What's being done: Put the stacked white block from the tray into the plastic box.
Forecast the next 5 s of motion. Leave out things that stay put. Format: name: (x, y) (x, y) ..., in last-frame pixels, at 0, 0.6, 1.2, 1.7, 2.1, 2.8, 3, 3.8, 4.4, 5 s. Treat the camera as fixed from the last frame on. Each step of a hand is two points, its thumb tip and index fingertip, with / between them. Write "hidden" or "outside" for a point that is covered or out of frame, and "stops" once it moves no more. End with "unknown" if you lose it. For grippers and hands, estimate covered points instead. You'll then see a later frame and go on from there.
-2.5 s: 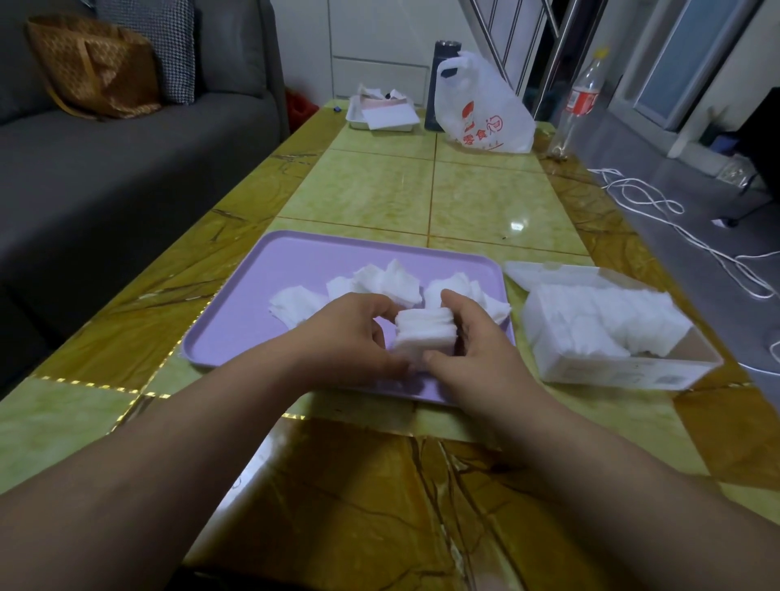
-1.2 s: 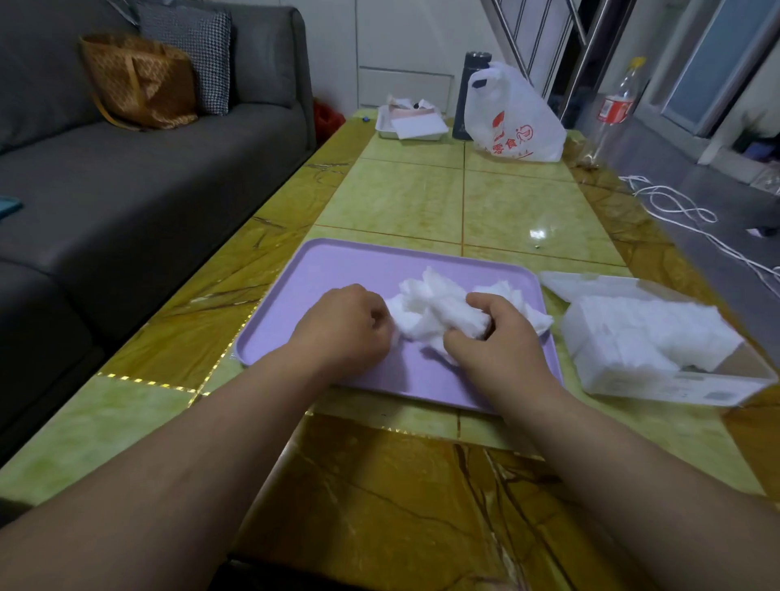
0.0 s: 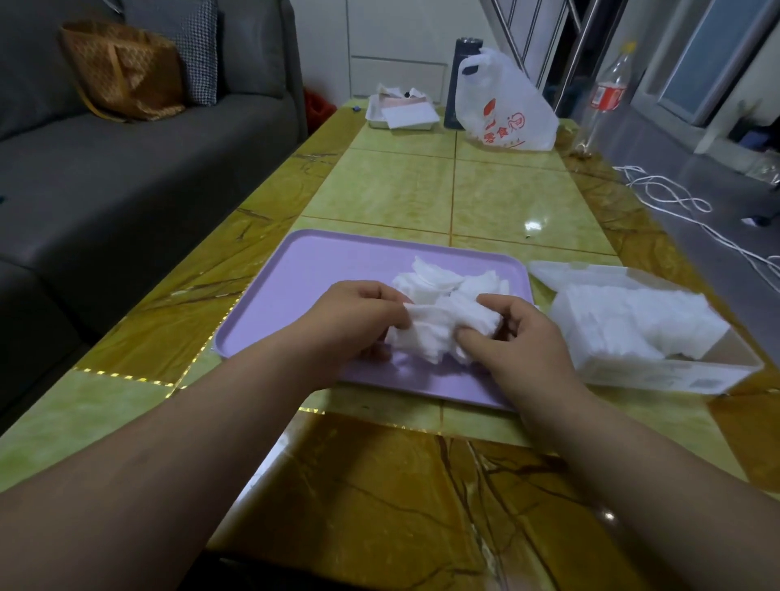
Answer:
stack of white cotton pads: (461, 320) (457, 329) (452, 327) (452, 327) (451, 326) (452, 326) (444, 333) (449, 307) (656, 270) (692, 313)
left hand: (404, 326)/(415, 316) (429, 324)/(434, 311) (431, 327)/(430, 321) (441, 328)/(443, 312) (427, 326)/(432, 320) (437, 336)/(442, 302) (437, 365)/(442, 315) (446, 331)/(437, 322) (578, 294)/(581, 285) (632, 348)/(641, 342)
right hand: (460, 331)/(474, 298) (468, 355)/(465, 312) (460, 341)/(459, 304) (449, 350)/(455, 301) (461, 345)/(458, 304) (454, 351)/(459, 304) (462, 358)/(447, 314) (443, 331)/(454, 264) (652, 270)/(646, 270) (683, 334)/(699, 324)

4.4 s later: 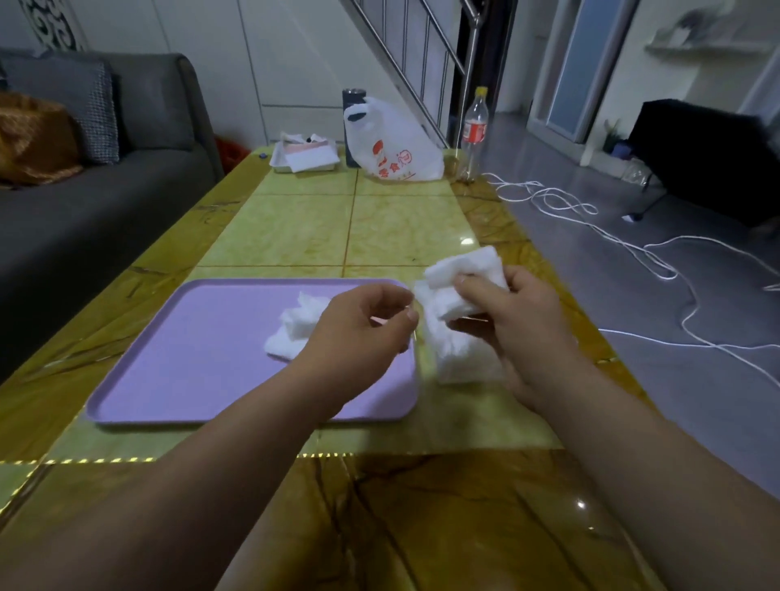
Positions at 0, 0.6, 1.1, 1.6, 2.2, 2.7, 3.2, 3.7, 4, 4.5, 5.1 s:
stack of white cotton pads: (466, 280) (517, 310) hidden hidden hidden hidden hidden hidden hidden hidden hidden
bunch of white cotton pads: (302, 322) (302, 322) (302, 322) (302, 322) (342, 327) (333, 353) (337, 303) (341, 300) (348, 291) (322, 322) (327, 327)
left hand: (411, 309)/(414, 301) (471, 347)/(479, 340) (471, 348)/(478, 339) (446, 349)/(461, 340) (327, 342)/(338, 326) (296, 347)/(310, 342) (288, 281)/(294, 281) (304, 310)/(306, 322) (300, 303)/(303, 299) (313, 321)/(317, 311) (315, 322)/(316, 319)
right hand: (459, 281)/(462, 281) (513, 328)/(524, 318) (490, 322)/(522, 343) (501, 320)/(518, 340) (344, 346)/(348, 311) (333, 364)/(336, 340) (350, 286)/(348, 298) (363, 287)/(362, 285) (378, 307)/(385, 285) (340, 336)/(331, 320) (360, 338)/(342, 322)

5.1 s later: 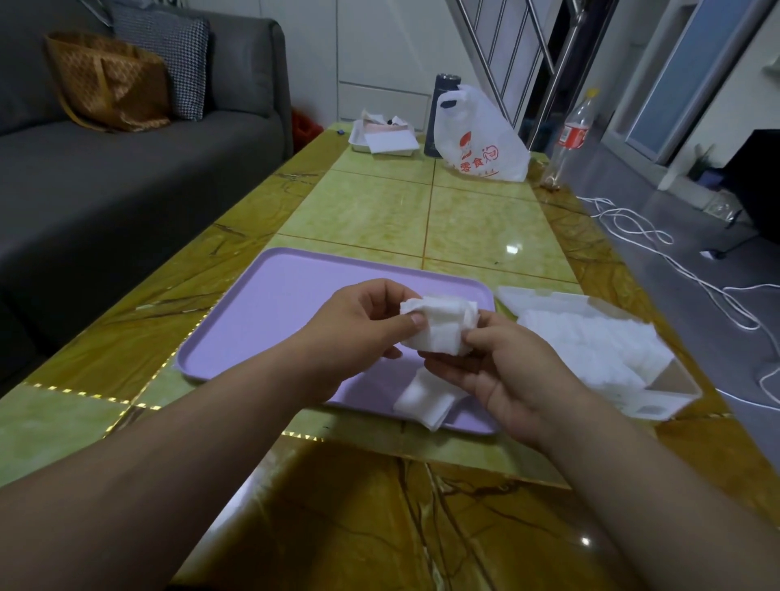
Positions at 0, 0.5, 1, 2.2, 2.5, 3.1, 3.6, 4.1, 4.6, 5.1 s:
bunch of white cotton pads: (441, 324) (441, 330) (438, 326) (436, 345) (431, 344) (434, 337) (505, 303) (471, 328) (476, 316) (439, 325)
left hand: (419, 315)/(422, 312) (420, 319)/(422, 317) (428, 316)/(408, 316) (423, 347)/(424, 329) (423, 341)/(413, 332) (430, 358)/(414, 336) (451, 378)/(460, 364) (434, 397)/(425, 345) (397, 297)/(396, 305) (405, 338)/(414, 326)
right hand: (459, 340)/(441, 320) (456, 334)/(440, 323) (445, 317)/(432, 321) (443, 355)/(429, 331) (434, 343)/(424, 333) (440, 358)/(431, 334) (511, 308)/(517, 297) (471, 333)/(472, 325) (474, 321)/(479, 317) (444, 337)/(441, 321)

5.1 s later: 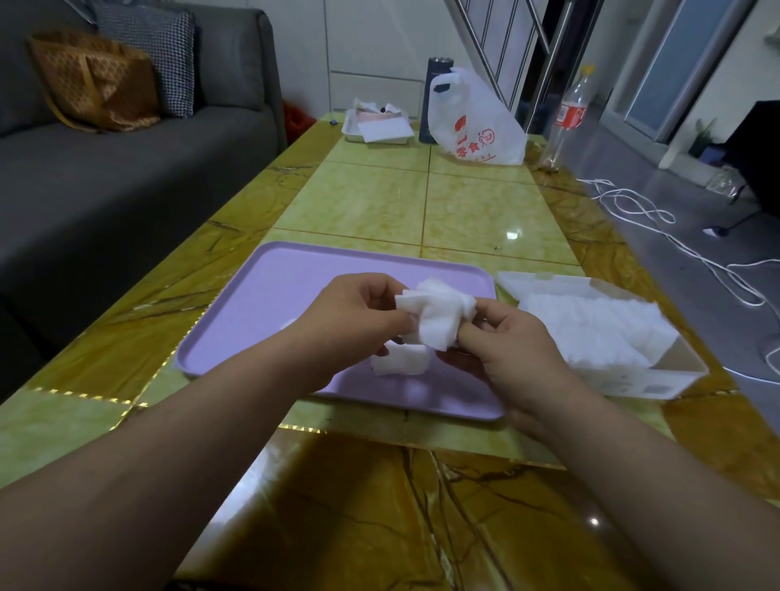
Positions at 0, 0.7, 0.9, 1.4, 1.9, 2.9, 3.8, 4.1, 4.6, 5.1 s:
bunch of white cotton pads: (439, 313) (437, 314) (441, 326) (445, 320) (464, 320) (431, 334) (429, 341) (431, 333) (440, 328) (452, 323)
left hand: (404, 327)/(414, 315) (419, 325)/(403, 314) (439, 353)/(432, 318) (421, 343)/(430, 319) (403, 366)/(394, 348) (416, 349)/(401, 325) (431, 370)/(422, 343) (404, 334)/(406, 310) (376, 344)/(371, 313) (387, 331)/(375, 307)
right hand: (444, 325)/(440, 309) (426, 333)/(436, 314) (442, 355)/(437, 322) (452, 345)/(444, 299) (459, 326)/(471, 312) (415, 376)/(430, 332) (426, 329)/(428, 298) (430, 360)/(429, 314) (435, 347)/(443, 315) (451, 333)/(464, 302)

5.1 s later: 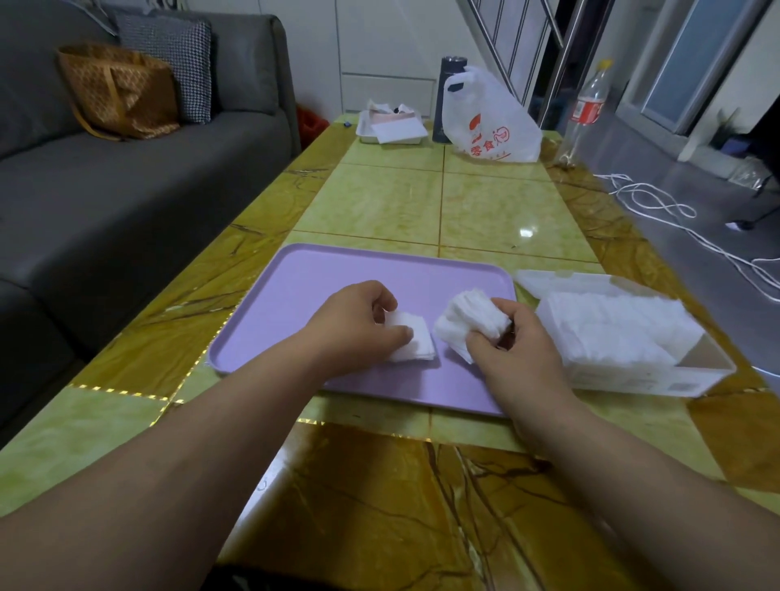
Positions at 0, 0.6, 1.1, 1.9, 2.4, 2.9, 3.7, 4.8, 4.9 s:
bunch of white cotton pads: (473, 322) (470, 322) (449, 330) (448, 337) (459, 324) (464, 317) (450, 336) (505, 305) (547, 303)
left hand: (409, 330)/(396, 307) (403, 339)/(408, 312) (427, 366)/(433, 341) (442, 363)/(437, 329) (395, 320)/(368, 310) (394, 323)/(405, 291) (433, 355)/(419, 329) (500, 328)/(506, 312) (536, 319)/(547, 317)
right hand: (473, 331)/(485, 301) (470, 333)/(483, 300) (455, 354)/(455, 317) (458, 375)/(441, 312) (457, 339)/(474, 293) (458, 332)/(483, 291) (439, 387)/(447, 309) (515, 327)/(496, 297) (552, 310)/(534, 298)

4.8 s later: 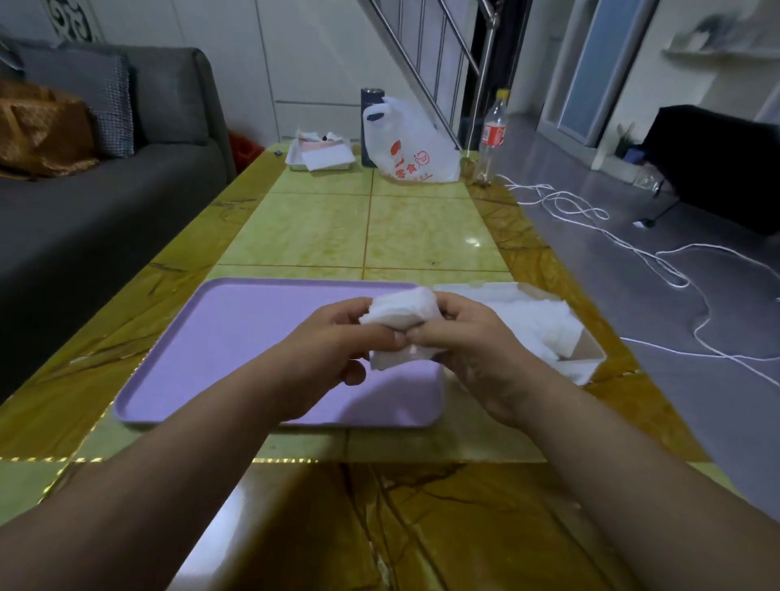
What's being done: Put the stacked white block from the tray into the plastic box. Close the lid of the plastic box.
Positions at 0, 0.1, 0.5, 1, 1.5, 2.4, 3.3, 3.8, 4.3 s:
bunch of white cotton pads: (403, 323) (439, 317) (607, 301) (584, 318) (561, 324) hidden hidden hidden hidden
plastic box with hinged lid: (536, 335) (536, 335) (536, 335) (536, 335) (536, 335) (512, 343) (514, 334) (513, 336) (508, 322)
left hand: (398, 345)/(408, 328) (431, 333)/(443, 329) (531, 311)/(541, 304) (545, 343)/(554, 353) (526, 338)/(541, 344) (459, 301)/(453, 313) (435, 320)/(467, 300) (476, 321)/(466, 312) (470, 335)/(461, 300)
right hand: (409, 343)/(398, 315) (438, 324)/(431, 313) (594, 299)/(605, 298) (563, 332)/(588, 318) (552, 338)/(574, 332) (574, 315)/(572, 315) (574, 340)/(577, 299) (575, 329)/(572, 320) (491, 343)/(489, 306)

